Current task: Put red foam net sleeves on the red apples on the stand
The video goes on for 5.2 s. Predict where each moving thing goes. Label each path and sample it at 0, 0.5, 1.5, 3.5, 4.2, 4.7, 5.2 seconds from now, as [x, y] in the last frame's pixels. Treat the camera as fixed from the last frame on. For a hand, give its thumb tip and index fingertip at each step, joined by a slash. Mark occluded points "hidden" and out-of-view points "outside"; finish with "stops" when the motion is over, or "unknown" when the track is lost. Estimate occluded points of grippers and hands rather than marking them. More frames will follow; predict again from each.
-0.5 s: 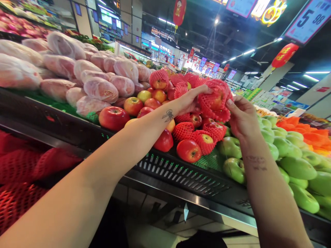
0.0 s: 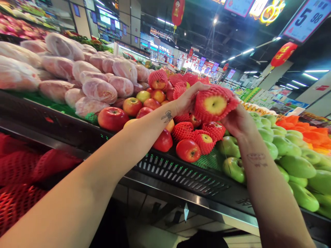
red foam net sleeve: [215, 102] [211, 107] [217, 159] stops
red-yellow apple: [215, 104] [214, 107] [217, 159] [216, 160] [219, 162] stops
red foam net sleeve: hidden hidden hidden [195, 80] [198, 77] [212, 108] [212, 105]
right hand: [225, 98]/[212, 96] [211, 114]/[225, 83] [225, 172]/[209, 145] [214, 164]/[210, 145] [225, 101]/[222, 109] [217, 110]/[216, 105] [217, 110]/[223, 108]

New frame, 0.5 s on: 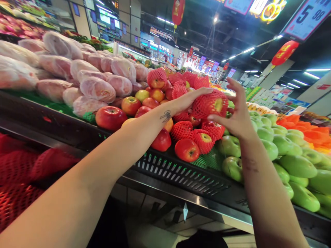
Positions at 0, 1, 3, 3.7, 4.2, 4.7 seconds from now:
red foam net sleeve: [209, 105] [217, 158] stops
red-yellow apple: [213, 105] [216, 158] [215, 159] [218, 162] stops
red foam net sleeve: hidden hidden [194, 79] [197, 76] [211, 107] [211, 104]
right hand: [210, 112]/[224, 81] [224, 172]/[208, 145] [213, 164]/[209, 144] [224, 99]/[221, 108] [216, 109]/[215, 104] [216, 108]/[222, 106]

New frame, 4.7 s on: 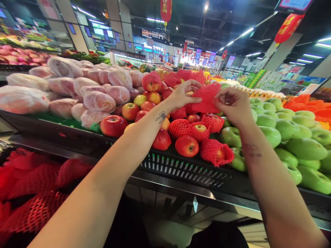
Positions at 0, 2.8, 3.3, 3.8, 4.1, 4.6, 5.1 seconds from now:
red foam net sleeve: [206, 99] [226, 98] [228, 98] [228, 98] [228, 98] [227, 99] [225, 100]
red apple: [193, 119] [192, 116] [196, 113] [176, 85] [177, 89] stops
red apple in foam net: [187, 101] [187, 101] [187, 101] [187, 101] [187, 101] [187, 101] [194, 107]
left hand: [199, 101]/[199, 89] [188, 122]/[197, 115] [198, 105]/[198, 109] [177, 80]/[177, 79] [179, 90]/[177, 88] [191, 102]/[192, 101] [193, 101]/[197, 102]
right hand: [211, 102]/[216, 99] [219, 105]/[225, 104] [225, 107]/[223, 104] [224, 106]/[223, 103] [224, 107]/[224, 103] [224, 108]/[223, 103] [222, 106]/[220, 102]

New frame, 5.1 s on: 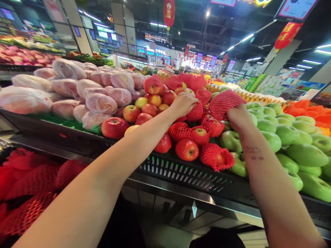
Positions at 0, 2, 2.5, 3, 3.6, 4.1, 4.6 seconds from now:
red foam net sleeve: [226, 104] [219, 99] [224, 98] [222, 100] [230, 102] [229, 100] [234, 96]
red apple in foam net: [194, 111] [199, 100] [209, 104] [209, 104] [214, 103] [213, 103] [218, 106]
left hand: [194, 104]/[198, 106] [187, 110]/[193, 91] [192, 113]/[199, 92] [191, 114]/[198, 95] [195, 113]/[202, 93] [198, 106]/[199, 97] [208, 103]/[207, 101]
right hand: [223, 110]/[221, 106] [204, 105]/[206, 105] [209, 107]/[217, 105] [204, 108]/[213, 107] [215, 104]/[221, 104] [214, 103]/[219, 104] unknown

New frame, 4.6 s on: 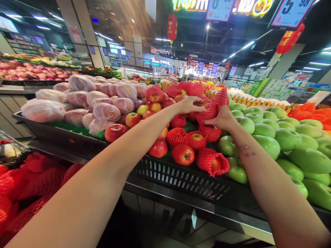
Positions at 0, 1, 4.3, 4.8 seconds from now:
red foam net sleeve: [229, 102] [238, 94] [203, 107] [202, 107]
red apple in foam net: [206, 112] [195, 118] [187, 122] [187, 122]
left hand: [204, 109]/[204, 107] [188, 128]/[195, 110] unknown

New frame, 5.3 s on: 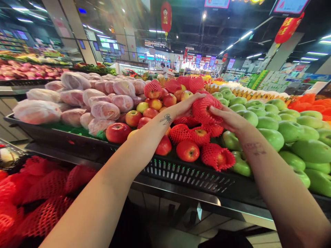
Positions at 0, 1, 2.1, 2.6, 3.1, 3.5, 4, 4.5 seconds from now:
red foam net sleeve: [207, 110] [212, 105] [173, 101] [176, 104] [172, 104] [169, 104] stops
red apple: [207, 110] [214, 103] [172, 102] [175, 105] [170, 105] [167, 105] stops
right hand: [209, 105]/[202, 103] [210, 103]/[212, 90] [238, 81]/[218, 89] [233, 83]/[217, 91] [203, 124]/[202, 121] [201, 126]/[199, 122] [219, 104]/[218, 99] [225, 100]/[222, 90]

